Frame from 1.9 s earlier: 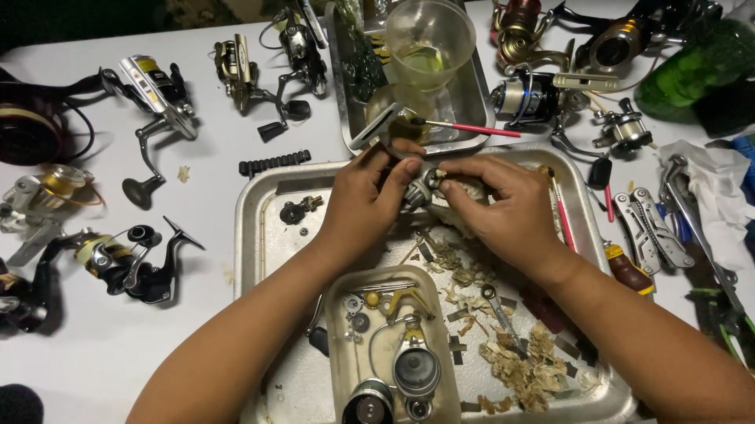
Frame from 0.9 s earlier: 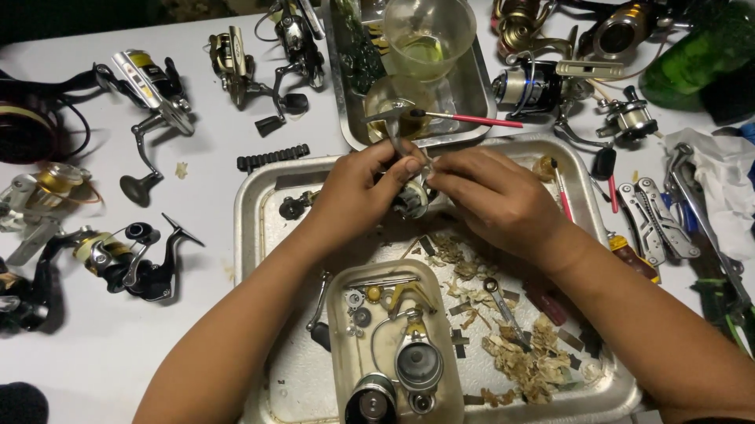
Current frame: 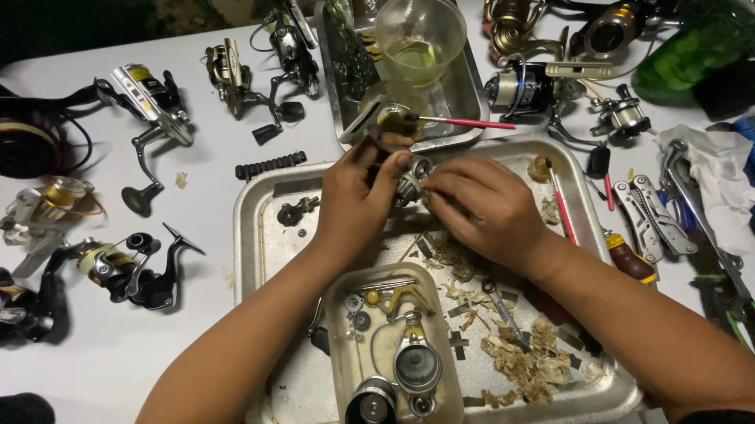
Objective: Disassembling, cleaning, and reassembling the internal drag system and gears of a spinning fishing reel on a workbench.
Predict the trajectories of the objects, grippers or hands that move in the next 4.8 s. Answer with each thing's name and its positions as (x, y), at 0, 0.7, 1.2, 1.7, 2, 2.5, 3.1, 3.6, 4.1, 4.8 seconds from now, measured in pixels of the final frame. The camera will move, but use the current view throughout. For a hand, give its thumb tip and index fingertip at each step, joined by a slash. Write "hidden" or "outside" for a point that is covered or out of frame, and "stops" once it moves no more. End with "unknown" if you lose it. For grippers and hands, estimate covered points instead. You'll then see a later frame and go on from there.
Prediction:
silver fishing reel body: (412, 179) (410, 181) (414, 187) (412, 186) (406, 184) (416, 185) (417, 177) (405, 167) (397, 172) (423, 202)
crumpled stained tissue: (428, 192) (428, 205) (452, 196) (439, 202) (425, 186) (447, 209) (462, 181) (450, 181) (463, 190) (456, 202)
left hand: (407, 158)/(408, 145) (413, 159)/(412, 149) (423, 169)/(413, 159) (425, 169)/(418, 157) (408, 159)/(415, 144) (429, 174)/(427, 157) (417, 156)/(419, 165) (379, 151)/(393, 123) (380, 158)/(403, 130) (414, 171)/(438, 149)
right hand: (424, 188)/(420, 187) (424, 189)/(423, 184) (430, 188)/(431, 184) (431, 182)/(427, 177) (428, 187)/(424, 187) (441, 173)/(445, 169) (439, 165)/(438, 158) (458, 157)/(461, 148) (465, 159)/(466, 143) (435, 186)/(433, 181)

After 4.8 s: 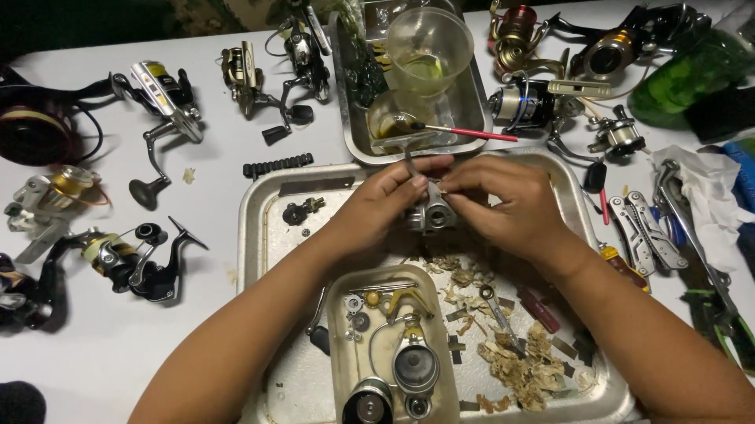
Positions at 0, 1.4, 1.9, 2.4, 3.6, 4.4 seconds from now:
silver fishing reel body: (431, 208) (421, 194) (432, 202) (428, 187) (442, 176) (447, 176)
crumpled stained tissue: (462, 210) (439, 189) (444, 214) (451, 200) (456, 235) (403, 162)
left hand: (424, 178)/(446, 159) (421, 222)/(423, 143) (415, 226)/(437, 146) (418, 217)/(414, 120) (438, 237)/(438, 149) (392, 160)/(408, 130)
right hand: (442, 194)/(441, 188) (441, 188)/(432, 178) (438, 188)/(429, 179) (444, 189)/(434, 181) (459, 165)/(449, 146) (468, 171)/(458, 152)

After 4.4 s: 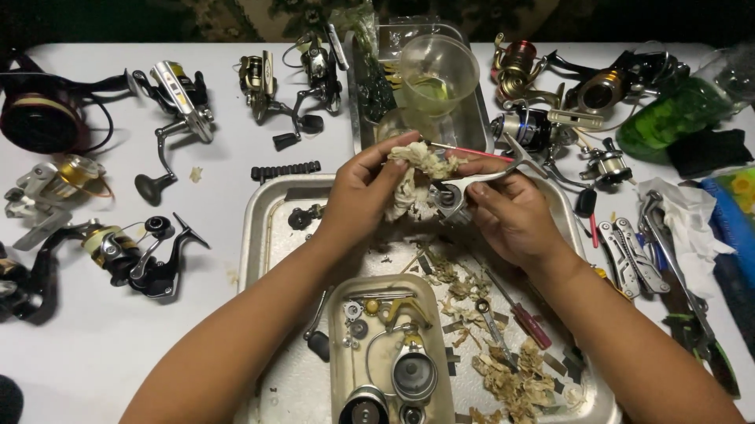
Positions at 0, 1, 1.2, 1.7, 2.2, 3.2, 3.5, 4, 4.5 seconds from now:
silver fishing reel body: (452, 193) (466, 185) (460, 196) (456, 201) (464, 196) (426, 196) (423, 200) (421, 203) (449, 183)
crumpled stained tissue: (414, 177) (435, 190) (424, 185) (442, 211) (453, 195) (425, 166) (419, 168) (410, 169) (393, 166)
left hand: (404, 174)/(421, 147) (444, 205)/(454, 164) (431, 204)/(439, 169) (432, 216)/(454, 193) (447, 206)/(456, 175) (437, 156)/(432, 179) (427, 150)/(442, 162) (409, 158)/(427, 154) (377, 141)/(401, 117)
right hand: (472, 189)/(463, 171) (462, 190)/(469, 159) (494, 176)/(486, 152) (462, 191)/(448, 180) (487, 176)/(470, 172) (431, 220)/(449, 154) (431, 224)/(457, 153) (424, 233)/(452, 158) (453, 209)/(489, 142)

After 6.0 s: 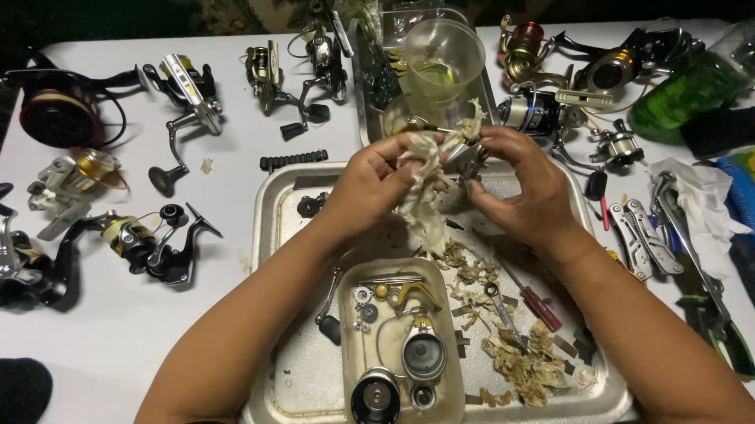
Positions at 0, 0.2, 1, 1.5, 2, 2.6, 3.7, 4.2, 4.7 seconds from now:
silver fishing reel body: (462, 159) (460, 168) (459, 159) (456, 169) (477, 174) (498, 169) (582, 111) (489, 157) (307, 194)
crumpled stained tissue: (423, 194) (406, 182) (417, 181) (404, 167) (404, 156) (406, 180) hidden (496, 232) (496, 232)
left hand: (424, 165)/(434, 151) (411, 150)/(424, 145) (422, 174)/(428, 127) (403, 142)/(418, 131) (369, 127)/(375, 101) (391, 172)/(419, 154) (538, 226)/(586, 224) (437, 195)/(423, 116) (334, 216)/(311, 168)
right hand: (472, 179)/(488, 147) (463, 182)/(474, 153) (463, 185)/(486, 140) (457, 188)/(474, 149) (503, 178)/(489, 132) (538, 162)/(490, 140) (569, 125)/(577, 93) (510, 162)/(489, 116) (328, 185)/(318, 144)

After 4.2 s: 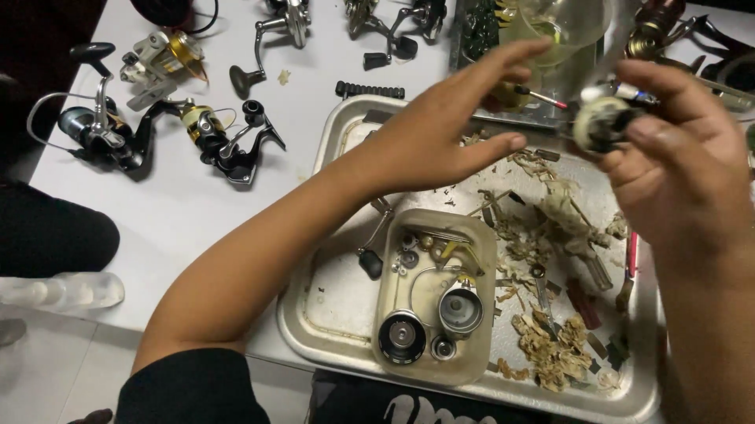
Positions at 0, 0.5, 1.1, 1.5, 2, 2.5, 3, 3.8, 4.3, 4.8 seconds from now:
silver fishing reel body: (604, 121) (394, 118) (360, 129) (364, 131) (375, 148) (398, 152) (474, 130) (425, 69) (411, 56) (413, 60)
left hand: (529, 152)/(549, 56) (417, 146)/(409, 88) (372, 149)/(359, 102) (375, 154)/(354, 100) (395, 176)/(380, 113) (390, 167)/(388, 111) (468, 133)/(477, 82) (420, 72)/(417, 39) (407, 56)/(402, 32) (406, 56)/(402, 42)
right hand: (631, 130)/(619, 76) (418, 112)/(415, 69) (403, 139)/(400, 123) (403, 138)/(399, 117) (393, 167)/(393, 142) (431, 165)/(427, 143) (494, 146)/(496, 123) (540, 142)/(515, 110) (531, 150)/(523, 134) (526, 152)/(521, 135)

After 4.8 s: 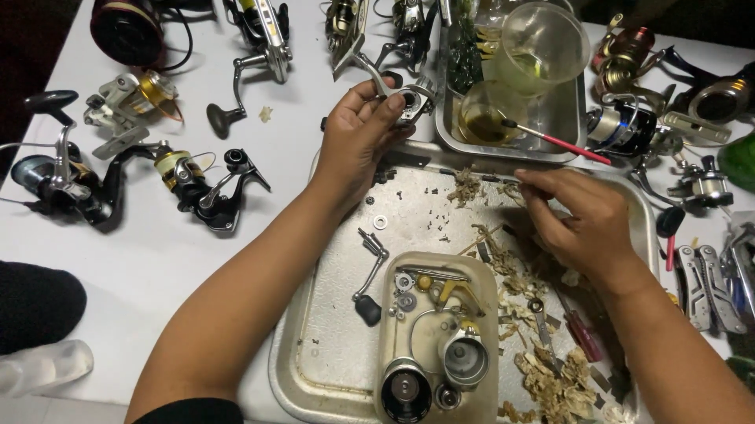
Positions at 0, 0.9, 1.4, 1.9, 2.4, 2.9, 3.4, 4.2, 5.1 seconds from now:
silver fishing reel body: (405, 102) (447, 152) (461, 131) (431, 141) (631, 188) (536, 239) (411, 284) (408, 289) (428, 292)
left hand: (398, 100)/(392, 83) (444, 148)/(433, 128) (453, 147)/(450, 109) (419, 141)/(438, 111) (426, 161)/(439, 132) (361, 168)/(372, 144) (345, 182)/(358, 164) (357, 194)/(354, 199) (449, 155)/(451, 139)
right hand: (523, 191)/(518, 175) (459, 184)/(466, 150) (474, 155)/(474, 119) (443, 168)/(435, 115) (621, 224)/(621, 189) (546, 284)/(530, 249) (421, 326)/(405, 290) (436, 313)/(425, 276) (573, 151)/(569, 138)

